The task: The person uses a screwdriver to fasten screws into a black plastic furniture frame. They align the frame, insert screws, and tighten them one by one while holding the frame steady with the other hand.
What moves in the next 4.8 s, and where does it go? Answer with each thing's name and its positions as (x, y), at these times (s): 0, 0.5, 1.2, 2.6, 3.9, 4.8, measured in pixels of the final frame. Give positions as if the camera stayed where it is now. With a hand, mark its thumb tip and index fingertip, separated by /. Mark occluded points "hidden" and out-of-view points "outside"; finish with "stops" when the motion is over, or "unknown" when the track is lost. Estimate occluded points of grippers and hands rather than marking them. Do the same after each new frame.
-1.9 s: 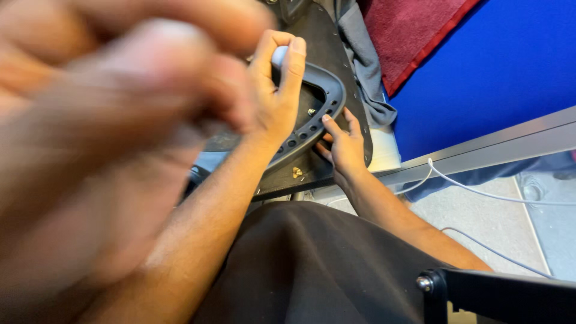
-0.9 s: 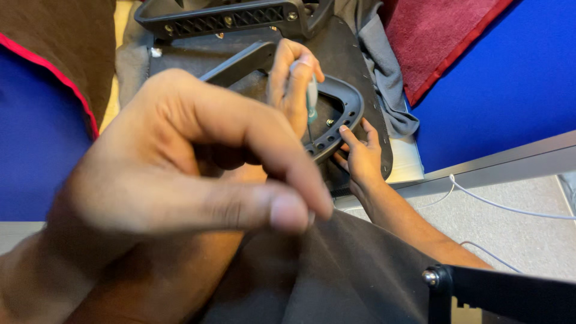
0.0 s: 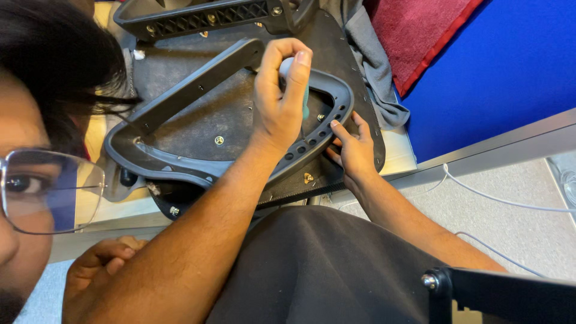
teal and white screwdriver: (302, 92) (313, 80) (303, 68) (306, 66) (314, 64) (298, 63)
left hand: (301, 58)/(302, 63) (303, 51)/(322, 44) (317, 53)/(323, 54) (320, 55)/(328, 52) (324, 54)/(333, 53) (320, 48)/(320, 54)

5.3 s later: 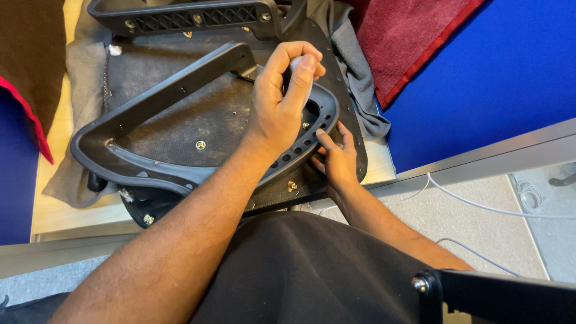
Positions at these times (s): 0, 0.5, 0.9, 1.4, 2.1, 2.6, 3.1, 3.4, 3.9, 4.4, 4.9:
teal and white screwdriver: (301, 76) (283, 77) (301, 90) (280, 76) (281, 84) (286, 97) (265, 105) (255, 93) (276, 74) (302, 87) (310, 101)
left hand: (309, 61)/(316, 59) (301, 63)/(304, 71) (304, 59)/(311, 54) (296, 58)/(299, 61) (294, 66)/(297, 70) (276, 56)/(299, 57) (259, 51)/(262, 87) (236, 38)/(246, 64) (263, 32)/(271, 41) (273, 58)/(285, 58) (253, 123)/(254, 116)
right hand: (319, 133)/(335, 123) (319, 132)/(335, 121) (318, 131)/(334, 120) (319, 130)/(334, 119) (318, 132)/(335, 120) (318, 131)/(335, 119) (319, 131)/(337, 118) (318, 131)/(335, 119) (299, 123)/(323, 90) (302, 116)/(302, 104) (311, 125)/(309, 122)

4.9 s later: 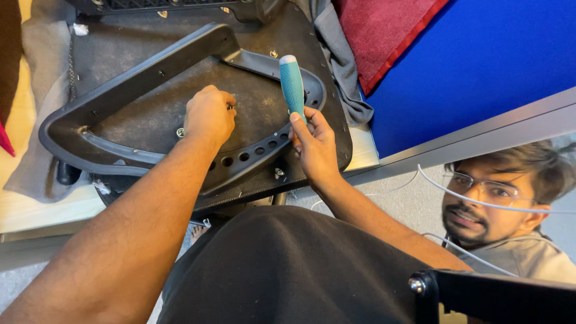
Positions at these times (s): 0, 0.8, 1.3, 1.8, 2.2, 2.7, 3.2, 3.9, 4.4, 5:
teal and white screwdriver: (292, 90) (286, 94) (329, 74) (385, 70) (386, 75) (382, 77) (379, 78) (378, 76) (371, 68) (338, 123)
black plastic armrest frame with round holes: (161, 73) (161, 73) (161, 73) (161, 73) (161, 73) (161, 73) (161, 73) (144, 71) (150, 73) (179, 40)
small metal screw: hidden hidden hidden (288, 111) (300, 90) (282, 113) hidden hidden hidden hidden
left hand: (232, 112)/(232, 104) (230, 109)/(228, 105) (247, 104)/(242, 100) (285, 111)/(287, 107) (295, 89)/(297, 87) (296, 90)/(295, 90) (297, 87)/(294, 91) (296, 90)/(302, 95) (308, 99)/(309, 113) (307, 122)/(303, 130)
right hand: (295, 116)/(292, 113) (289, 119)/(287, 115) (323, 103)/(319, 97) (363, 93)/(379, 78) (360, 98)/(383, 81) (358, 102)/(380, 82) (356, 101)/(376, 82) (354, 101)/(373, 81) (357, 95)/(367, 80) (318, 125)/(325, 131)

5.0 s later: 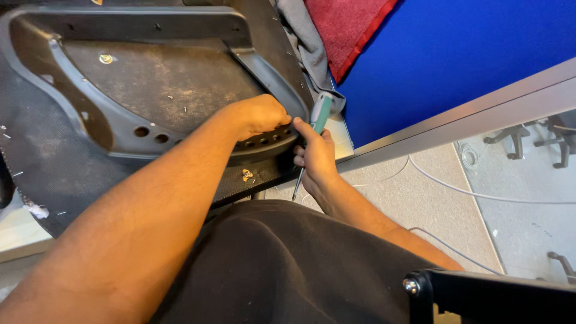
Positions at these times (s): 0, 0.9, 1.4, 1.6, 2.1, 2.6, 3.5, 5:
teal and white screwdriver: (320, 117) (357, 52) (343, 60) (339, 65) (304, 90) (306, 92) (345, 46) (316, 65)
black plastic armrest frame with round holes: (157, 27) (155, 33) (154, 34) (154, 33) (145, 31) (148, 31) (155, 34) (155, 38)
small metal screw: hidden (275, 116) hidden hidden hidden hidden (281, 124) (282, 128)
left hand: (290, 118)/(286, 125) (276, 118)/(266, 128) (274, 123)/(271, 122) (277, 122)/(276, 121) (280, 123)/(274, 128) (282, 122)/(275, 123) (276, 129)/(279, 125) (280, 134)/(279, 128)
right hand: (300, 119)/(308, 126) (340, 76)/(357, 51) (328, 84)/(345, 59) (324, 88)/(342, 65) (300, 104)/(311, 87) (301, 108)/(310, 91) (327, 70)/(347, 44) (291, 87)/(347, 31)

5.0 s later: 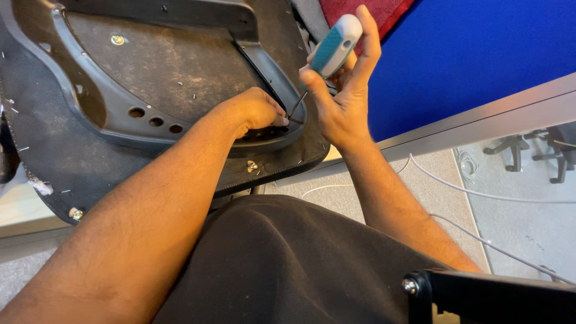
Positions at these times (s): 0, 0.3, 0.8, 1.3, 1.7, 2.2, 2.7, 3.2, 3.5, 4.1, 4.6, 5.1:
teal and white screwdriver: (331, 52) (338, 53) (324, 55) (326, 59) (328, 63) (336, 67) (335, 65) (334, 71) (328, 68) (327, 65) (334, 69) (320, 65)
right hand: (303, 76)/(367, 17) (312, 61)/(367, 15) (309, 67)/(341, 23) (325, 68)/(350, 30) (332, 68)/(349, 32) (323, 68)/(351, 37) (339, 71)/(360, 33) (324, 69)/(346, 36) (323, 66)/(341, 38) (324, 69)/(341, 36) (335, 73)/(352, 46) (311, 70)/(327, 41)

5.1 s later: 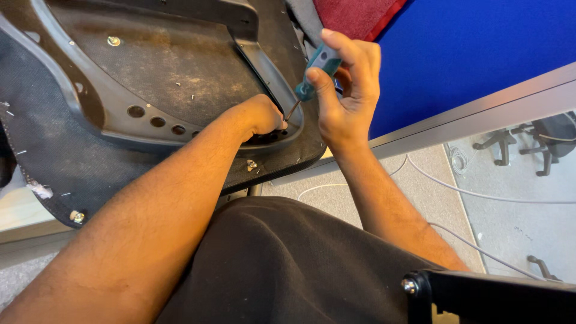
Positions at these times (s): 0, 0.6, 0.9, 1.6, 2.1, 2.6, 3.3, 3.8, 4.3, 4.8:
teal and white screwdriver: (320, 67) (328, 67) (329, 69) (327, 65) (323, 65) (330, 67) (320, 68) (328, 70) (392, 63) (390, 82)
left hand: (285, 127)/(282, 125) (283, 127)/(283, 126) (282, 129)/(285, 125) (282, 125)/(280, 125) (280, 126)/(281, 125) (281, 125)/(282, 129) (282, 127)/(279, 128) (282, 125)/(282, 127) (297, 112)/(281, 117) (311, 122)/(276, 119)
right hand: (310, 71)/(326, 42) (319, 64)/(343, 31) (316, 68)/(340, 37) (327, 71)/(350, 36) (325, 70)/(342, 38) (328, 66)/(345, 37) (322, 73)/(339, 37) (312, 74)/(340, 46) (404, 50)/(455, 30) (389, 63)/(418, 40)

